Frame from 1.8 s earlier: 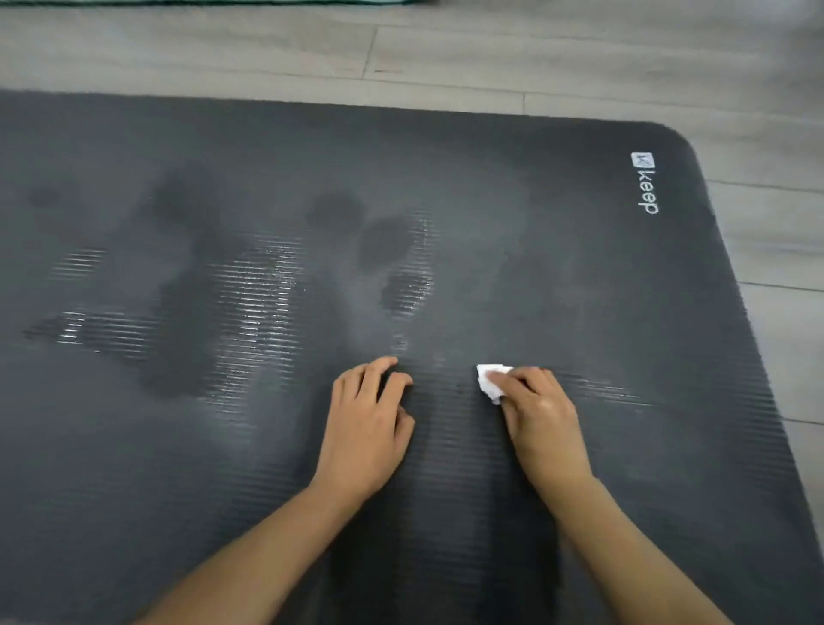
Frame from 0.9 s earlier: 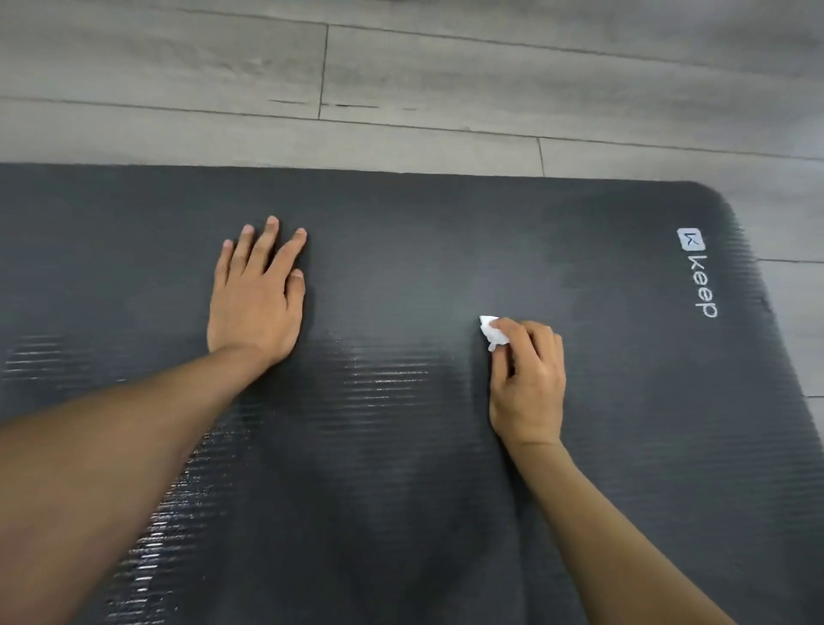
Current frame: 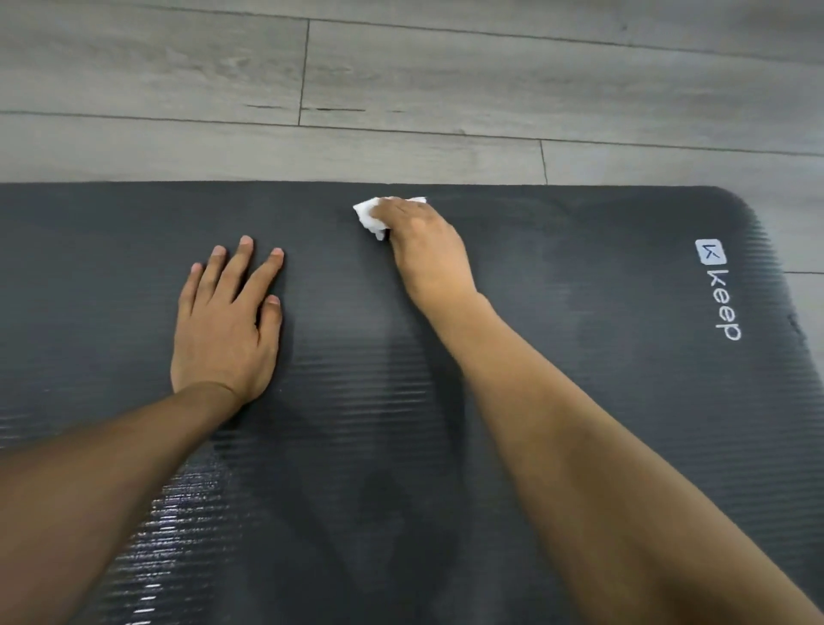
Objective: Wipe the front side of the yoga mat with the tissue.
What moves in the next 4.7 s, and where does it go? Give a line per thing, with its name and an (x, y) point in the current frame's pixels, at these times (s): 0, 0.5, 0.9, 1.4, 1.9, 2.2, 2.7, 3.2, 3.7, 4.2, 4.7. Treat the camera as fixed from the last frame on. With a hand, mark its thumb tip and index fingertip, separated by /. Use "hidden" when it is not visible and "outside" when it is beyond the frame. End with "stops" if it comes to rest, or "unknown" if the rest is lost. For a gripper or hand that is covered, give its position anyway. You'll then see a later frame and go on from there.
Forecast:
white tissue: (379, 214) (344, 213) (562, 230) (576, 255) (462, 291) (474, 306) (600, 339) (600, 339) (455, 357) (648, 398) (496, 406)
left hand: (267, 293)/(268, 249) (267, 296)/(268, 251) (269, 295)/(268, 250) (262, 295)/(267, 251) (258, 296)/(265, 251) (258, 296)/(265, 250) (261, 294)/(269, 250) outside/(349, 576) outside outside/(349, 620) outside/(350, 620)
right hand: (397, 235)/(379, 235) (365, 240)/(347, 227) (567, 259)/(550, 232) (583, 283)/(571, 253) (467, 314)/(453, 287) (465, 337)/(460, 304) (601, 374)/(594, 333) (597, 372)/(590, 333) (460, 392)/(445, 364) (650, 444)/(628, 404) (508, 440)/(490, 399)

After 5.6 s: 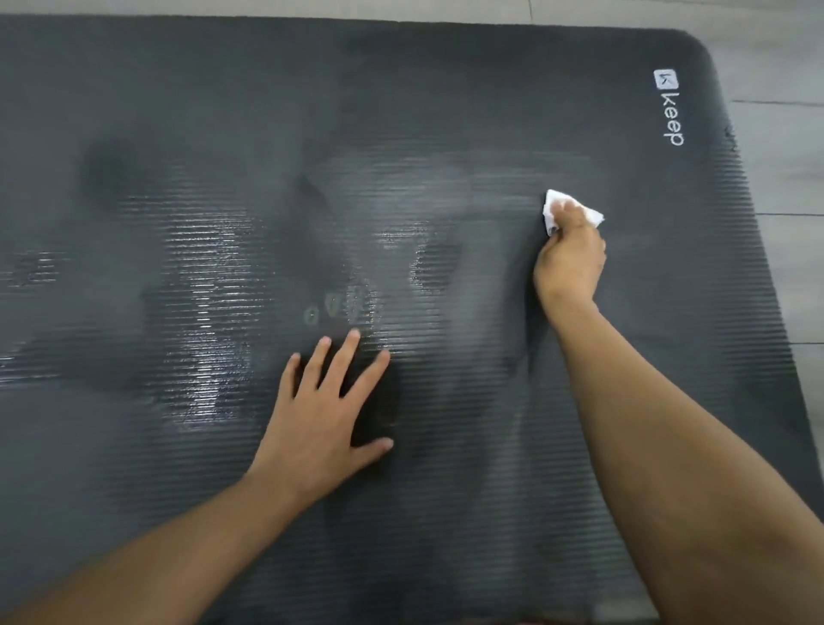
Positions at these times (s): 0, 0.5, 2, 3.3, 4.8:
white tissue: (565, 210) (470, 232) (572, 318) (367, 420) (585, 510)
left hand: (396, 447)/(380, 347) (382, 488)/(371, 367) (351, 563)/(374, 422) (338, 611)/(324, 504) (341, 608)/(325, 500)
right hand: (568, 236)/(555, 214) (478, 259)/(462, 240) (569, 343)/(555, 316) (377, 451)/(355, 418) (600, 544)/(578, 508)

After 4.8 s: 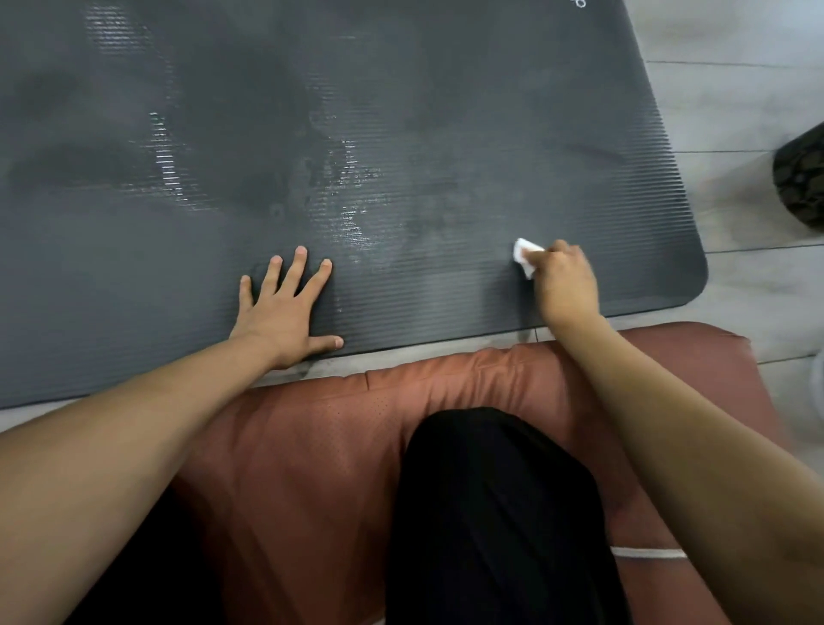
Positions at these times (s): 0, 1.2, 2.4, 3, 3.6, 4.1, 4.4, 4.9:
white tissue: (527, 255) (488, 299) (362, 229) (311, 65) outside outside outside outside
left hand: (346, 339)/(325, 257) (387, 354)/(396, 275) (305, 288)/(296, 243) (218, 125)/(217, 91) outside outside outside outside
right hand: (539, 275)/(522, 260) (506, 299)/(499, 294) (377, 239)/(365, 232) (324, 71)/(315, 68) (282, 9)/outside outside outside outside

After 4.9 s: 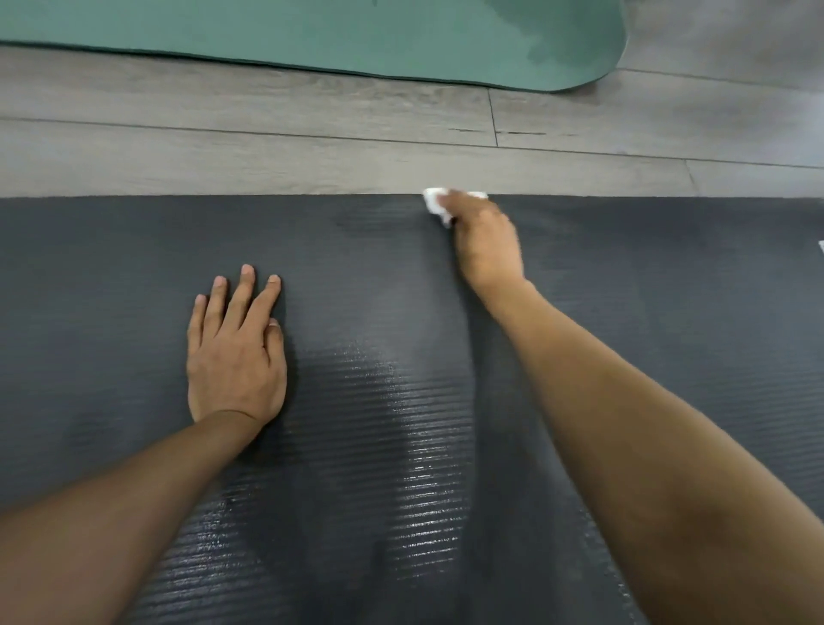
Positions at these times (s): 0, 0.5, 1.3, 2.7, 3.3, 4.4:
white tissue: (445, 204) (350, 248) (558, 273) (589, 336) (589, 338) (547, 388)
left hand: (267, 322)/(265, 278) (267, 322)/(266, 278) (268, 321)/(267, 280) (261, 327)/(263, 286) (337, 624)/(296, 533) (333, 616)/(299, 528)
right hand: (450, 217)/(437, 204) (360, 272)/(342, 251) (561, 296)/(549, 268) (590, 365)/(582, 327) (587, 366)/(571, 337) (556, 432)/(536, 392)

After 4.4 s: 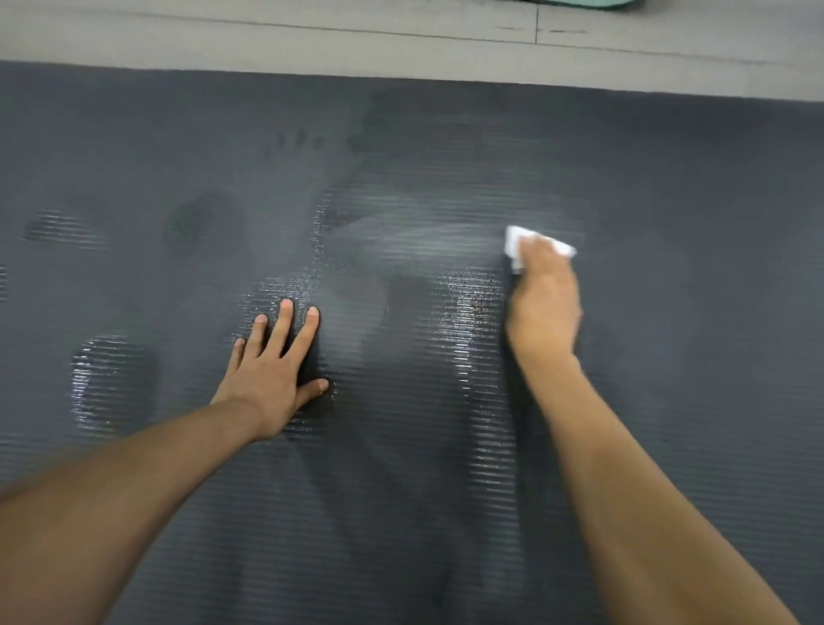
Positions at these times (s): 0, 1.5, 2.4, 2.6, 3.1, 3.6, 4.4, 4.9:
white tissue: (530, 245) (577, 314) (551, 361) (575, 374) (558, 387) (356, 399) (435, 438) (399, 469)
left hand: (326, 378)/(310, 310) (328, 379)/(312, 308) (346, 596)/(322, 454) (347, 599)/(324, 453) (347, 606)/(327, 452) (349, 605)/(329, 454) (346, 615)/(334, 457) (345, 608)/(329, 459)
right hand: (532, 284)/(522, 251) (578, 346)/(562, 316) (545, 386)/(534, 357) (559, 399)/(542, 374) (553, 405)/(543, 381) (358, 436)/(347, 397) (435, 466)/(421, 429) (401, 502)/(395, 460)

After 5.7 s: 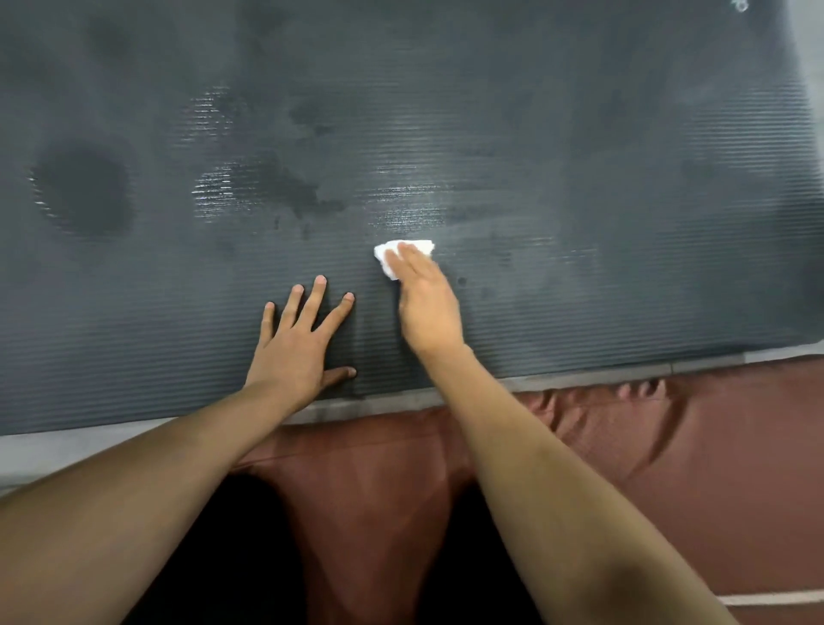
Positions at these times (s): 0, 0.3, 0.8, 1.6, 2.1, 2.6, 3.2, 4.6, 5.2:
white tissue: (400, 255) (543, 249) (548, 277) (529, 319) (569, 334) (397, 346) (303, 349) (295, 142) (297, 128)
left hand: (357, 365)/(347, 288) (358, 366)/(347, 288) (359, 366)/(348, 289) (359, 369)/(349, 291) (358, 369)/(348, 291) (326, 375)/(339, 289) (284, 365)/(281, 274) (268, 335)/(273, 266) (104, 82)/(97, 50)
right hand: (412, 281)/(393, 249) (539, 268)/(528, 245) (546, 289)/(543, 281) (539, 328)/(534, 324) (576, 341)/(574, 341) (413, 353)/(412, 347) (310, 360)/(309, 355) (312, 150)/(298, 144) (304, 137)/(294, 123)

